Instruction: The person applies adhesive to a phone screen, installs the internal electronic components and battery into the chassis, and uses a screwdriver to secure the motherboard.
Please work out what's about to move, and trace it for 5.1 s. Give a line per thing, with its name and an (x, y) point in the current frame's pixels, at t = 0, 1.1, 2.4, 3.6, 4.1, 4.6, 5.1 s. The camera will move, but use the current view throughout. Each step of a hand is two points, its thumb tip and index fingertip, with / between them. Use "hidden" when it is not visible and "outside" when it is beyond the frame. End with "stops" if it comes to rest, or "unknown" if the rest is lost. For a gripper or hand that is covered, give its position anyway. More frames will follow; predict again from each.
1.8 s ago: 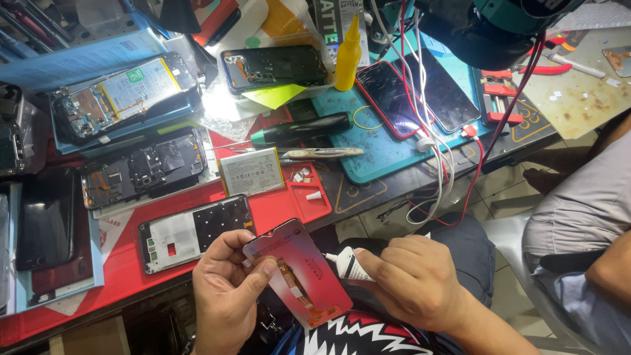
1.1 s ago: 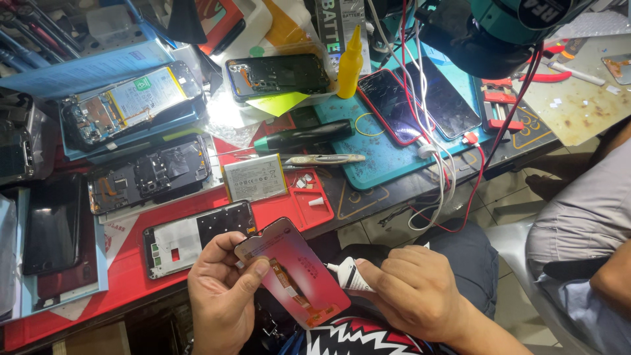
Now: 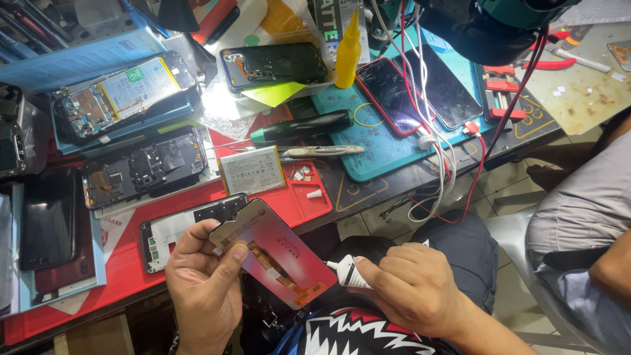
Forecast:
phone screen panel with orange flex cable: (274, 253) (256, 245) (254, 240) (253, 241) (263, 255) (274, 256) (342, 278)
black and white T-7000 glue tube: (361, 273) (361, 274) (357, 276) (378, 265) (383, 143) (366, 127) (379, 139)
left hand: (238, 248)/(223, 226) (217, 241)/(199, 218) (213, 236)/(199, 219) (212, 237)/(197, 219) (226, 241)/(214, 219) (234, 238)/(228, 216) (306, 254)/(301, 233)
right hand: (355, 289)/(358, 262) (354, 290)/(358, 263) (353, 292)/(352, 264) (369, 278)/(380, 253) (378, 158)/(386, 133) (365, 132)/(381, 102) (343, 277)/(316, 270)

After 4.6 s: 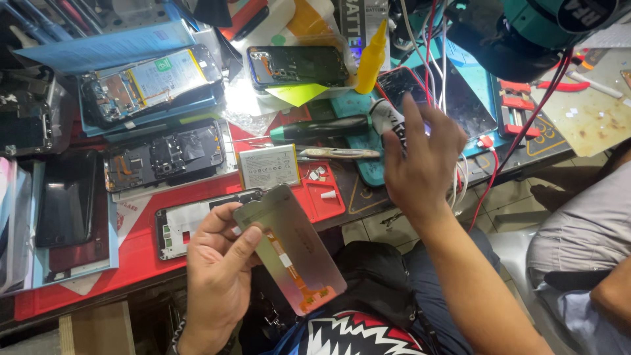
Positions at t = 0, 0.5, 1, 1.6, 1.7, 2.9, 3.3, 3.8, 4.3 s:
phone screen panel with orange flex cable: (290, 249) (356, 276) (369, 281) (371, 244) (374, 242) (365, 228) (353, 215) (348, 216) (348, 219)
black and white T-7000 glue tube: (394, 128) (408, 140) stops
phone chassis with motherboard: (202, 221) (202, 221) (202, 221) (216, 218) (218, 207) (320, 214) (318, 213) (317, 218) hidden
left hand: (253, 229)/(248, 207) (323, 250)/(318, 228) (313, 248)/(292, 191) (212, 245)/(192, 184) (214, 241)/(185, 182) (338, 251)/(334, 224) (338, 260)/(344, 233) (331, 263)/(337, 226) (334, 265)/(347, 232)
right hand: (389, 134)/(410, 105) (357, 275)/(327, 267) (411, 300)/(346, 245) (380, 284)/(393, 242) (383, 282)/(392, 240) (362, 273)/(400, 243) (349, 266)/(385, 210) (347, 264)/(388, 228) (349, 265)/(389, 231)

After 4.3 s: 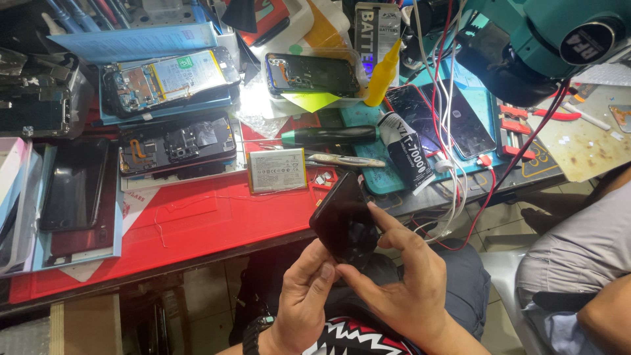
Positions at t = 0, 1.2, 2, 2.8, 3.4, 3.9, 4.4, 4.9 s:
phone screen panel with orange flex cable: (346, 221) (347, 234) (345, 254) (345, 240) (347, 238) (368, 233) (375, 240) (374, 242)
left hand: (330, 265)/(344, 234) (323, 224)/(316, 202) (306, 209)/(316, 196) (360, 305)/(372, 270) (355, 293)/(371, 257) (357, 286)/(370, 269) (356, 283)/(367, 269) (359, 285)/(367, 274)
right hand: (345, 265)/(385, 233) (344, 259)/(379, 251) (393, 254)/(337, 225) (388, 245)/(352, 233) (389, 240)/(357, 220) (401, 241)/(364, 218) (405, 253)/(371, 222) (403, 257)/(369, 223)

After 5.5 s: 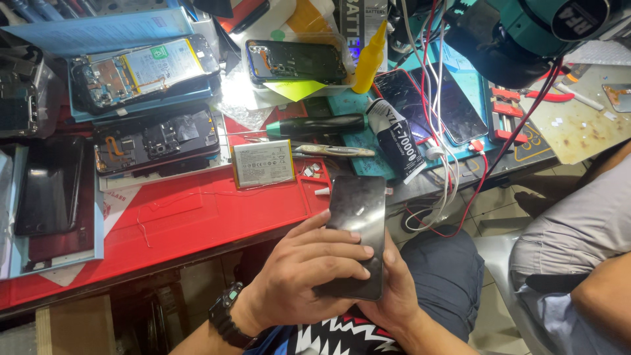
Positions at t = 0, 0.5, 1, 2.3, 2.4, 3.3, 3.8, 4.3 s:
phone screen panel with orange flex cable: (353, 238) (351, 236) (347, 252) hidden hidden hidden hidden hidden
phone chassis with motherboard: hidden hidden hidden (333, 235) (333, 237) (331, 241) (336, 242) (348, 250)
left hand: (356, 293)/(360, 274) (353, 312)/(360, 277) (350, 293)/(353, 256) (321, 246)/(301, 191) (323, 241)/(313, 201) (317, 233)/(309, 218) (328, 246)/(322, 225) (328, 274)/(326, 234)
right hand: (393, 251)/(361, 221) (392, 250)/(359, 221) (379, 284)/(366, 227) (334, 273)/(344, 223) (332, 275)/(343, 224) (332, 280)/(338, 227) (332, 265)/(342, 228) (341, 249)/(342, 233)

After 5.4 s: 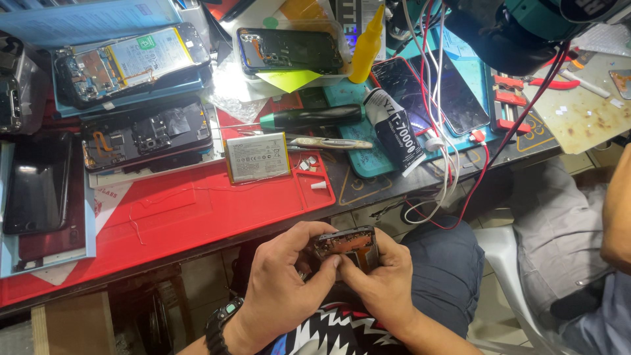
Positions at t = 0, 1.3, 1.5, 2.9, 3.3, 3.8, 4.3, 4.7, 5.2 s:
phone chassis with motherboard: (347, 251) (349, 251) (350, 251) (339, 253) (339, 252) (334, 256) (341, 271) (340, 284) (337, 281)
left hand: (337, 260)/(333, 232) (337, 262)/(325, 224) (337, 263)/(329, 225) (327, 261)/(324, 247) (328, 263)/(326, 243) (325, 261)/(322, 246) (291, 263)/(319, 235) (305, 275)/(318, 273) (309, 277)/(314, 277)
right hand: (339, 256)/(341, 246) (342, 256)/(340, 247) (344, 256)/(340, 247) (335, 261)/(339, 251) (335, 261)/(334, 251) (330, 264)/(334, 250) (333, 267)/(326, 249) (346, 275)/(329, 260) (344, 262)/(328, 259)

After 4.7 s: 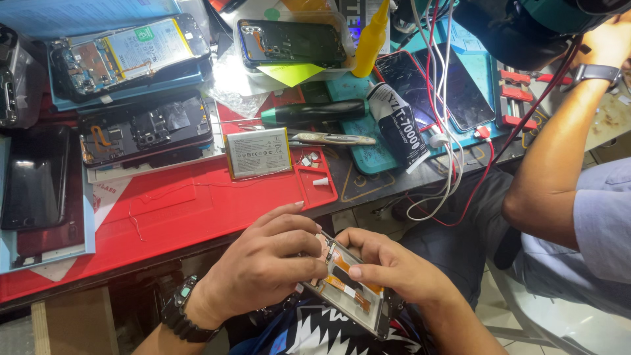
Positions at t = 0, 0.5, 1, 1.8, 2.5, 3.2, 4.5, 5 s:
phone chassis with motherboard: (344, 281) (341, 279) (341, 254) (336, 237) (335, 227) (352, 216) (340, 231) (336, 244)
silver phone battery with yellow edge: (258, 152) (258, 152) (258, 152) (186, 123) (233, 208) (333, 232) (332, 245) (330, 257)
left hand: (309, 273)/(324, 271) (314, 274)/(319, 274) (264, 182)/(267, 144) (173, 120)/(148, 105) (255, 224)/(241, 158) (346, 259)/(328, 225) (301, 249)/(310, 230) (318, 255)/(320, 232)
right hand: (351, 272)/(332, 257) (348, 259)/(332, 256) (363, 238)/(347, 222) (363, 236)/(353, 214) (361, 237)/(355, 211) (355, 246)/(365, 207) (364, 247)/(360, 220) (353, 253)/(353, 226)

